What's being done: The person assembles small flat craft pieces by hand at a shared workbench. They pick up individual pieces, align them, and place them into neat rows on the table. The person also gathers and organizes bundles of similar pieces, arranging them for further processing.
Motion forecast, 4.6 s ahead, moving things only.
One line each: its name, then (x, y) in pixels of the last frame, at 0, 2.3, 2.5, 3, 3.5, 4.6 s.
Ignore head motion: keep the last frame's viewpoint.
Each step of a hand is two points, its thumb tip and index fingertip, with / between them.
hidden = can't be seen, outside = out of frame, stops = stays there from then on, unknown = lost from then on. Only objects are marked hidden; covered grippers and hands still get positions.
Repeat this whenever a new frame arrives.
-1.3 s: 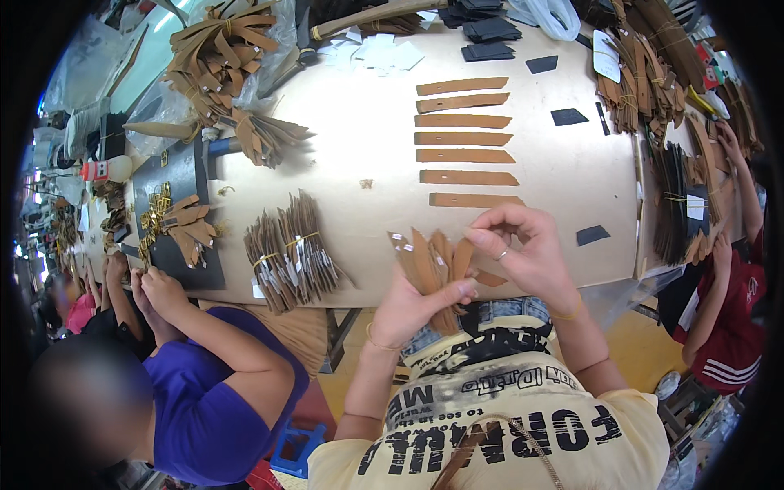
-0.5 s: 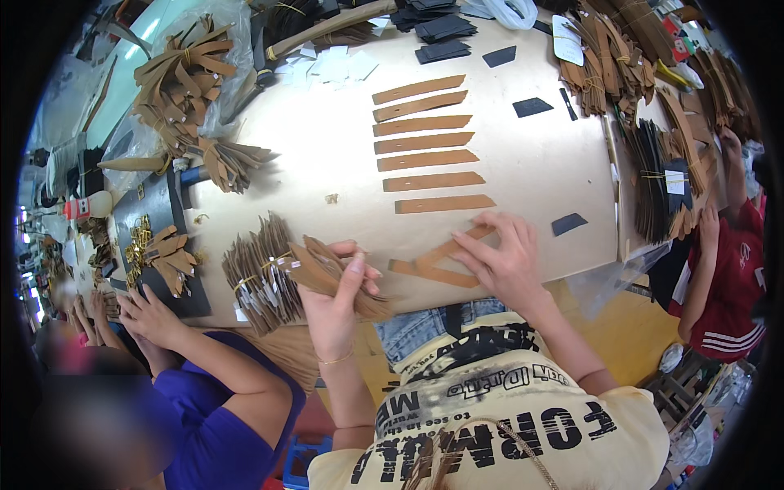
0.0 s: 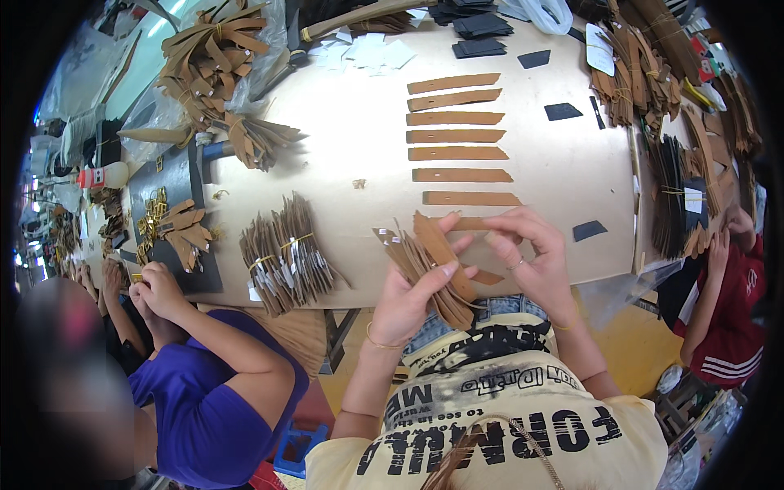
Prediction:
bunch of tan leather strips: (429, 269) (370, 274) (377, 280) (382, 275) (369, 251) (357, 245)
tan leather strip: hidden (462, 245) (461, 245) (451, 248) (458, 251) (452, 67)
left hand: (449, 264)/(448, 218) (393, 254)/(392, 246) (396, 262)/(393, 252) (400, 257)/(394, 247) (391, 234)/(389, 226) (375, 225)/(372, 216)
right hand: (483, 246)/(487, 228) (487, 280)/(496, 268) (488, 261)/(498, 250) (481, 255)/(486, 245) (494, 261)/(489, 254) (479, 72)/(479, 71)

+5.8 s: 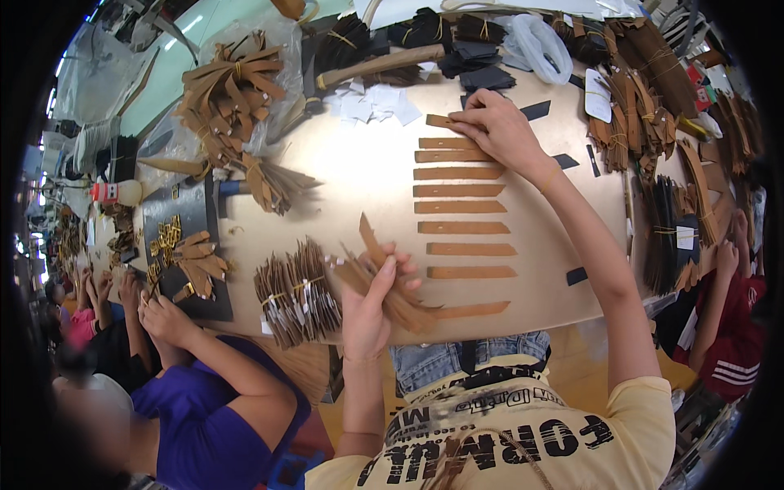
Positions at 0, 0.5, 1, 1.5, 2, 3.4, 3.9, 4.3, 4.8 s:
bunch of tan leather strips: (381, 284) (361, 306) (373, 304) (360, 303) hidden (396, 297) (434, 294) (424, 299) (382, 262)
tan leather strip: (470, 272) (470, 272) (470, 272) (464, 272) (468, 300) stops
tan leather strip: (469, 310) (469, 310) (457, 316) (434, 266) (436, 316) (468, 242) stops
tan leather strip: (463, 227) (463, 227) (463, 227) (463, 226) (469, 262) stops
tan leather strip: (470, 249) (470, 249) (470, 249) (470, 249) (474, 281) stops
tan leather strip: hidden hidden hidden hidden hidden (401, 256) (458, 258) (477, 269) (467, 230)
left hand: (386, 263)/(389, 247) (363, 283)/(361, 265) (385, 286)/(381, 268) (368, 284)/(365, 265) unknown
right hand: (454, 125)/(454, 116) (499, 281)/(503, 267) (484, 319)/(488, 311) (454, 285)/(461, 273) (454, 321)/(464, 311) (476, 215)/(484, 185) (506, 229)/(508, 223) (484, 243)/(482, 246) (500, 229)/(500, 215)

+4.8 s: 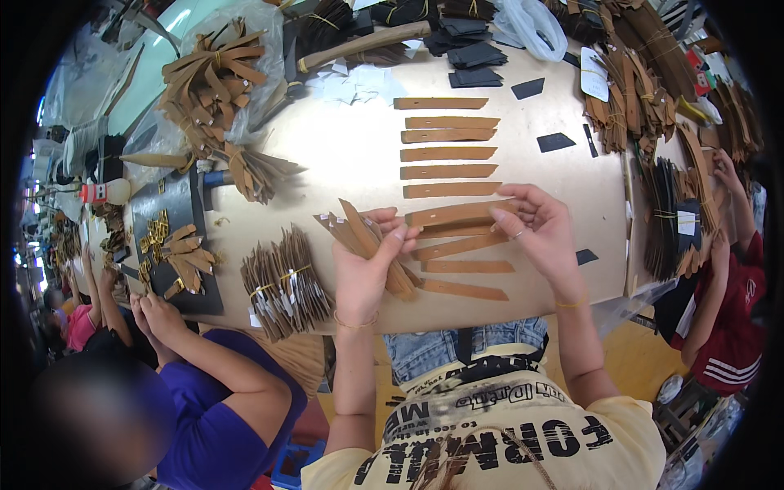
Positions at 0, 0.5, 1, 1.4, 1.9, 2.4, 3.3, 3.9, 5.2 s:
bunch of tan leather strips: (370, 249) (348, 267) (358, 279) (381, 279) (379, 264) (318, 273) (352, 275) (410, 279) (385, 295)
tan leather strip: (459, 246) (459, 246) (459, 246) (458, 254) (456, 254) (460, 243) (466, 227) (467, 244) (467, 244)
tan leather strip: (467, 266) (467, 266) (467, 266) (462, 268) hidden hidden (479, 252) (471, 255) (471, 255)
tan leather strip: hidden hidden hidden hidden hidden hidden hidden (413, 272) (463, 303)
left hand: (401, 228)/(392, 214) (372, 243)/(363, 231) (388, 260)/(378, 241) (408, 264)/(400, 233) (388, 247)/(386, 213) (304, 260)/(309, 232) (354, 263)/(359, 232) (415, 282)/(426, 232) (424, 307)/(419, 301)
right hand: (494, 212)/(494, 197) (492, 218)/(497, 200) (513, 227)/(515, 214) (492, 261)/(495, 252) (426, 304)/(431, 280) (401, 238)/(410, 185) (412, 269)/(406, 215) (464, 290)/(465, 269) (503, 311)/(505, 306)

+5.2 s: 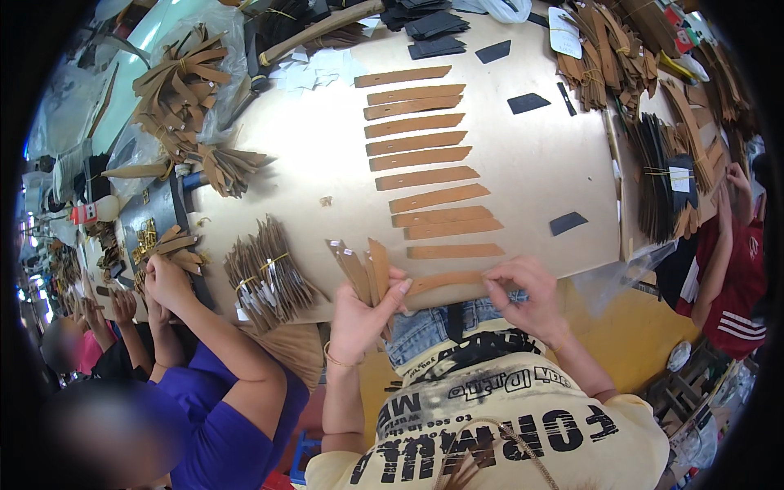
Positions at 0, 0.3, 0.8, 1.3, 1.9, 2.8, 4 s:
bunch of tan leather strips: (366, 277) (369, 280) (373, 283) (416, 291) (356, 288) (419, 287) (241, 245)
tan leather strip: hidden hidden (381, 270) (451, 295) (451, 288) hidden (414, 298)
tan leather strip: hidden hidden hidden hidden hidden (437, 292) (335, 118)
left hand: (407, 286)/(402, 280) (407, 283)/(397, 276) (393, 275)/(408, 264) (445, 299)/(459, 289) (396, 291)/(391, 287) (458, 303)/(463, 293) (245, 228)/(241, 207)
right hand: (491, 284)/(492, 278) (497, 280)/(499, 277) (493, 278)/(498, 260) (472, 274)/(472, 255) (494, 293)/(497, 286) (454, 294)/(443, 268) (365, 117)/(350, 112)

